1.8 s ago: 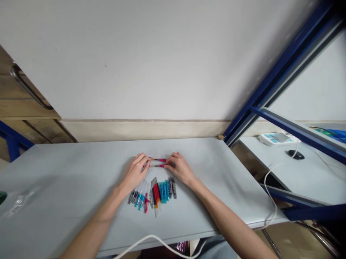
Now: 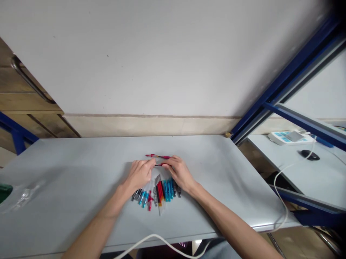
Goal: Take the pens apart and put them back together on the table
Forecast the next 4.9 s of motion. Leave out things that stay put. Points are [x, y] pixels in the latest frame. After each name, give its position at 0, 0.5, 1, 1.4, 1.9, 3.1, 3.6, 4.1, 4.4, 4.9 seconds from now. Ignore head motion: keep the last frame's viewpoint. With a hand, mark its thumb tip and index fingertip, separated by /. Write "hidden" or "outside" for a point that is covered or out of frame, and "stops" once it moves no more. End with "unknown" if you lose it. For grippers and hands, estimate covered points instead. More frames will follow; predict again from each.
clear pen barrel with pink tip: [151, 166] [150, 168] [146, 162] [143, 157] hidden hidden hidden hidden hidden hidden
pink pen top with clip: [166, 165] [168, 164] [164, 166] [167, 161] [161, 188] [175, 166] [181, 184] stops
black ink refill: [158, 165] [160, 165] [155, 160] [152, 156] [159, 160] [158, 156] [160, 158] [161, 156] [163, 155] [163, 176]
left hand: [148, 167]/[154, 169] [157, 165]/[150, 169] [157, 165]/[159, 165] [143, 156]/[145, 161] [152, 161]/[154, 165] [150, 159]/[152, 163] [153, 160]/[154, 166] [155, 161]/[157, 164] [156, 160]/[158, 162] [147, 157]/[150, 147]
right hand: [163, 165]/[160, 166] [168, 163]/[165, 166] [164, 167]/[157, 166] [175, 155]/[174, 161] [152, 192]/[152, 193] [170, 167]/[167, 169] [180, 174]/[178, 179] [168, 154]/[165, 151] [173, 149]/[170, 151] [162, 162]/[163, 170]

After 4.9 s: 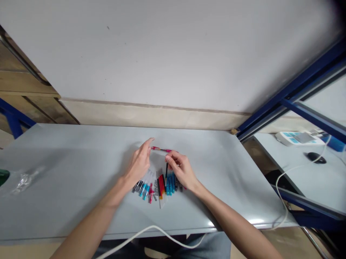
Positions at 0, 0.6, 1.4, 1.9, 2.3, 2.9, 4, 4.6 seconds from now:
black ink refill: [167, 171] [164, 182] stops
clear pen barrel with pink tip: [157, 149] [157, 149] [157, 151] [161, 153] [157, 153] [160, 152] [155, 153] [149, 150]
pink pen top with clip: [169, 151] [169, 151] [171, 153] [173, 153] [168, 152] [170, 153] [171, 153] [169, 161]
left hand: [149, 149]/[153, 140] [145, 146]/[146, 140] [143, 167]/[142, 167] [159, 153]/[159, 157] [157, 154]/[157, 157] [155, 154]/[160, 156] [155, 153]/[157, 157] [148, 150]/[152, 155]
right hand: [166, 156]/[166, 165] [161, 165]/[165, 170] [171, 152]/[170, 154] [172, 150]/[169, 155] [172, 152]/[163, 153] [168, 153]/[164, 153] [171, 153]/[168, 156] [156, 175]/[153, 179]

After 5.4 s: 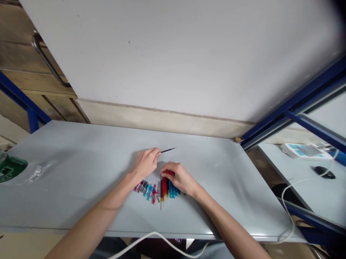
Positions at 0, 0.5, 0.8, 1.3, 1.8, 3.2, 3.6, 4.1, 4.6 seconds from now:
clear pen barrel with pink tip: [158, 153] [158, 153] [157, 153] [156, 152] [158, 153] hidden hidden [137, 177] [137, 177]
pink pen top with clip: [169, 173] [168, 169] [176, 165] [189, 159] [189, 181] hidden hidden [191, 183] [191, 183]
black ink refill: [168, 150] [167, 149] [167, 149] [165, 148] [167, 148] [170, 171] [168, 178] stops
left hand: [158, 153]/[160, 157] [157, 153]/[159, 157] [157, 153]/[159, 156] [157, 152]/[158, 156] [160, 153]/[160, 158] [162, 154]/[167, 144] [162, 155]/[165, 150] [147, 152]/[148, 152] [143, 149]/[142, 152]
right hand: [163, 174]/[160, 177] [167, 173]/[160, 179] [164, 176]/[159, 182] [193, 162]/[190, 166] [186, 170]/[189, 174] [171, 160]/[175, 170] [169, 167]/[174, 174] [177, 159]/[177, 165] [182, 155]/[183, 158]

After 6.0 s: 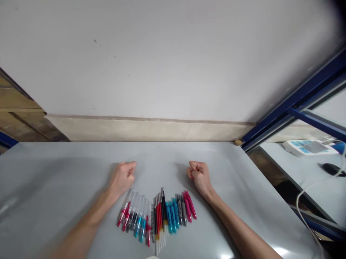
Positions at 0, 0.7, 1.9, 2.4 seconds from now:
clear pen barrel with pink tip: [124, 209] [124, 209] hidden [140, 171]
black ink refill: [164, 204] [164, 205] [169, 183] [168, 179]
left hand: [130, 176]/[127, 175] [126, 177]/[126, 177] [132, 175]/[128, 180] [142, 171]/[142, 170]
right hand: [194, 177]/[199, 173] [181, 193]/[162, 201] [181, 176]/[168, 177] [179, 175]/[176, 178]

